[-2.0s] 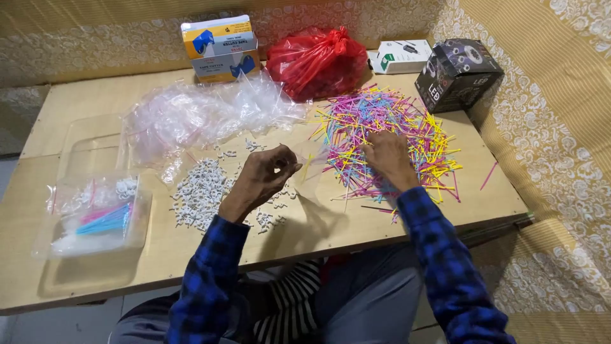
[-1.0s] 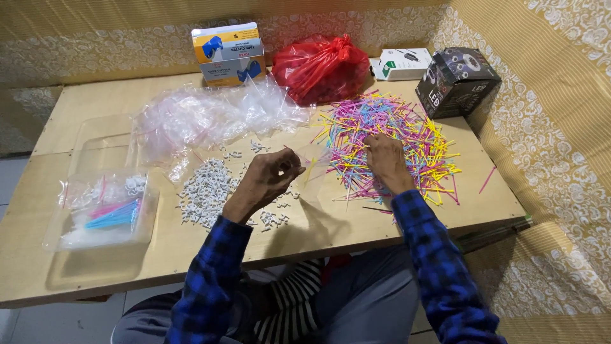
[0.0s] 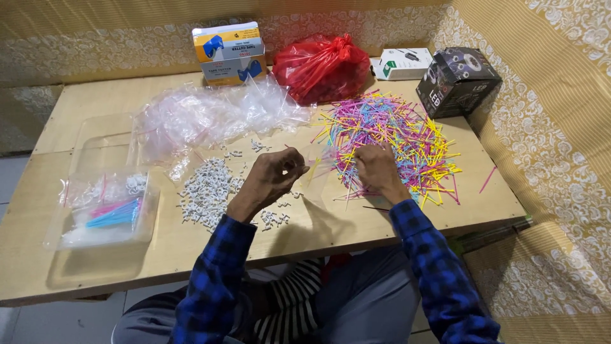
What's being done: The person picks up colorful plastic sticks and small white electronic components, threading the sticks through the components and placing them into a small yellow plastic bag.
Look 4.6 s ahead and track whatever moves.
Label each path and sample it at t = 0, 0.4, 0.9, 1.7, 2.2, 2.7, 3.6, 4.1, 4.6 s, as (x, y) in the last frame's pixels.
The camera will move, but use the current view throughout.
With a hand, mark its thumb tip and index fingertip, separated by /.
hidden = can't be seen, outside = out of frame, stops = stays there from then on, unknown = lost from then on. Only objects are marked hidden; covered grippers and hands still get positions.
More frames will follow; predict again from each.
bunch of yellow plastic sticks: hidden (370, 138) (366, 144) (335, 136) (355, 156) (361, 146) (375, 143) (358, 153) (356, 137)
right hand: (356, 162)/(356, 159) (376, 136)/(375, 133) (369, 147)/(366, 142) (343, 135)/(337, 130) (358, 158)/(356, 157) (367, 145)/(366, 141) (389, 153)/(375, 143) (360, 157)/(361, 157) (360, 144)/(359, 138)

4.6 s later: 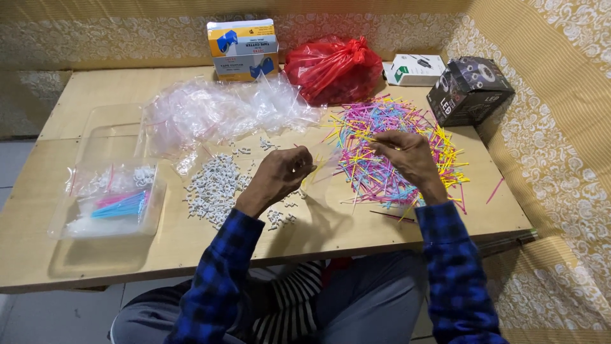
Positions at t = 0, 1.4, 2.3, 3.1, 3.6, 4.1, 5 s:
bunch of yellow plastic sticks: (368, 140) hidden (374, 148) hidden hidden hidden (356, 156)
right hand: (372, 147)/(370, 141) (361, 161)/(361, 155) (383, 154)/(376, 150) (380, 152)/(382, 151) (379, 161)/(376, 160) (373, 163)/(372, 163) (363, 164)/(359, 160)

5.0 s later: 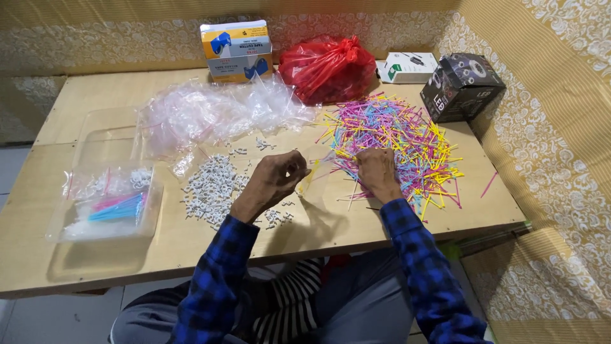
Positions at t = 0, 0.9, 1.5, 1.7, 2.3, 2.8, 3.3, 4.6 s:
small clear zip bag with yellow sticks: (313, 170) (314, 168) (316, 166) (316, 167) (322, 175) (320, 177) (331, 169) (332, 170)
bunch of yellow plastic sticks: (352, 156) (373, 151) (377, 146) (371, 141) (334, 154) (320, 175) hidden hidden
left hand: (305, 174)/(303, 171) (305, 172)/(303, 169) (307, 172)/(306, 169) (308, 171)/(306, 168) (315, 174)/(311, 170) (317, 171)/(312, 169) (321, 166)/(319, 166) (320, 168)/(319, 167)
right hand: (359, 163)/(355, 159) (379, 155)/(380, 153) (390, 151)/(386, 148) (391, 146)/(385, 143) (352, 143)/(347, 143) (335, 158)/(329, 152) (351, 142)/(347, 145) (404, 128)/(408, 126)

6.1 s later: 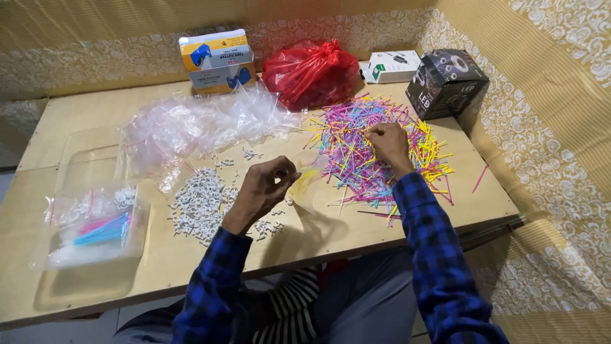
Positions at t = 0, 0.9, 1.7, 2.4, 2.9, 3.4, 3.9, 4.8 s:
bunch of yellow plastic sticks: (369, 140) (361, 139) (365, 137) (348, 132) (306, 154) hidden hidden hidden
right hand: (368, 138)/(368, 134) (367, 139)/(358, 136) (366, 140)/(364, 134) (348, 133)/(349, 131) (310, 162)/(304, 157) (356, 139)/(349, 136) (363, 135)/(362, 136) (340, 152)/(340, 146)

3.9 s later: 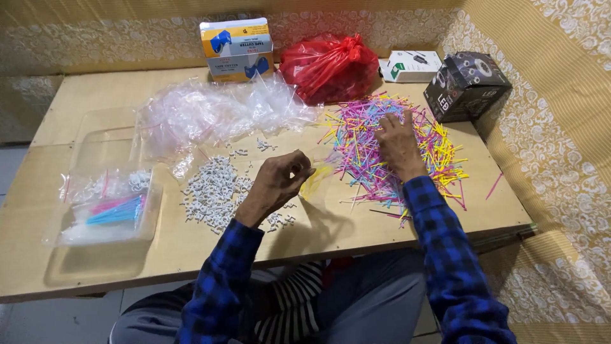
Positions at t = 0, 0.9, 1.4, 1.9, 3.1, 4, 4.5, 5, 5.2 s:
small clear zip bag with yellow sticks: (318, 174) (316, 177) (317, 176) (319, 175) (321, 175) (338, 166) stops
bunch of yellow plastic sticks: hidden hidden (368, 138) (377, 132) (332, 146) (341, 163) hidden hidden hidden
left hand: (310, 174)/(307, 170) (308, 177)/(304, 174) (309, 175)/(306, 173) (310, 174)/(308, 173) (319, 170)/(314, 170) (328, 166)/(326, 166) stops
right hand: (381, 134)/(379, 135) (356, 150)/(356, 144) (371, 146)/(367, 142) (378, 136)/(377, 133) (327, 159)/(325, 153) (364, 147)/(356, 144) (406, 160)/(398, 153) (405, 148)/(394, 141) (401, 161)/(390, 147)

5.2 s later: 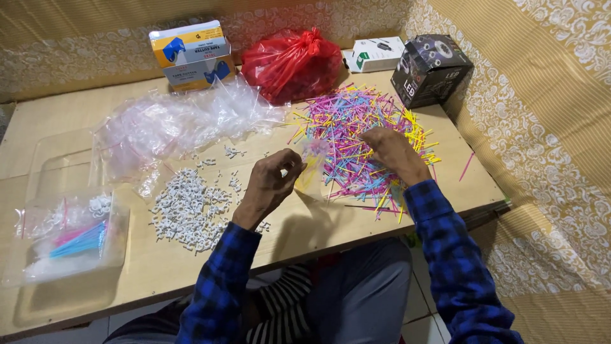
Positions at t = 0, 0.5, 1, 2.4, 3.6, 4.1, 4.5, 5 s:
small clear zip bag with yellow sticks: (311, 167) (309, 168) (306, 170) (302, 172) (300, 170) (298, 171) (293, 171) (299, 176)
bunch of yellow plastic sticks: hidden hidden hidden hidden (373, 135) (361, 135) (347, 131) (305, 161)
left hand: (301, 167)/(299, 168) (298, 168)/(297, 168) (295, 172)/(295, 171) (292, 173)/(290, 172) (292, 172)/(289, 172) (289, 172)/(287, 171) (286, 173)/(283, 171) (293, 173)/(291, 173)
right hand: (374, 151)/(361, 139) (371, 165)/(352, 160) (352, 148)/(347, 143) (361, 153)/(354, 152) (376, 132)/(372, 131) (366, 135)/(360, 133) (350, 131)/(343, 126) (319, 145)/(306, 143)

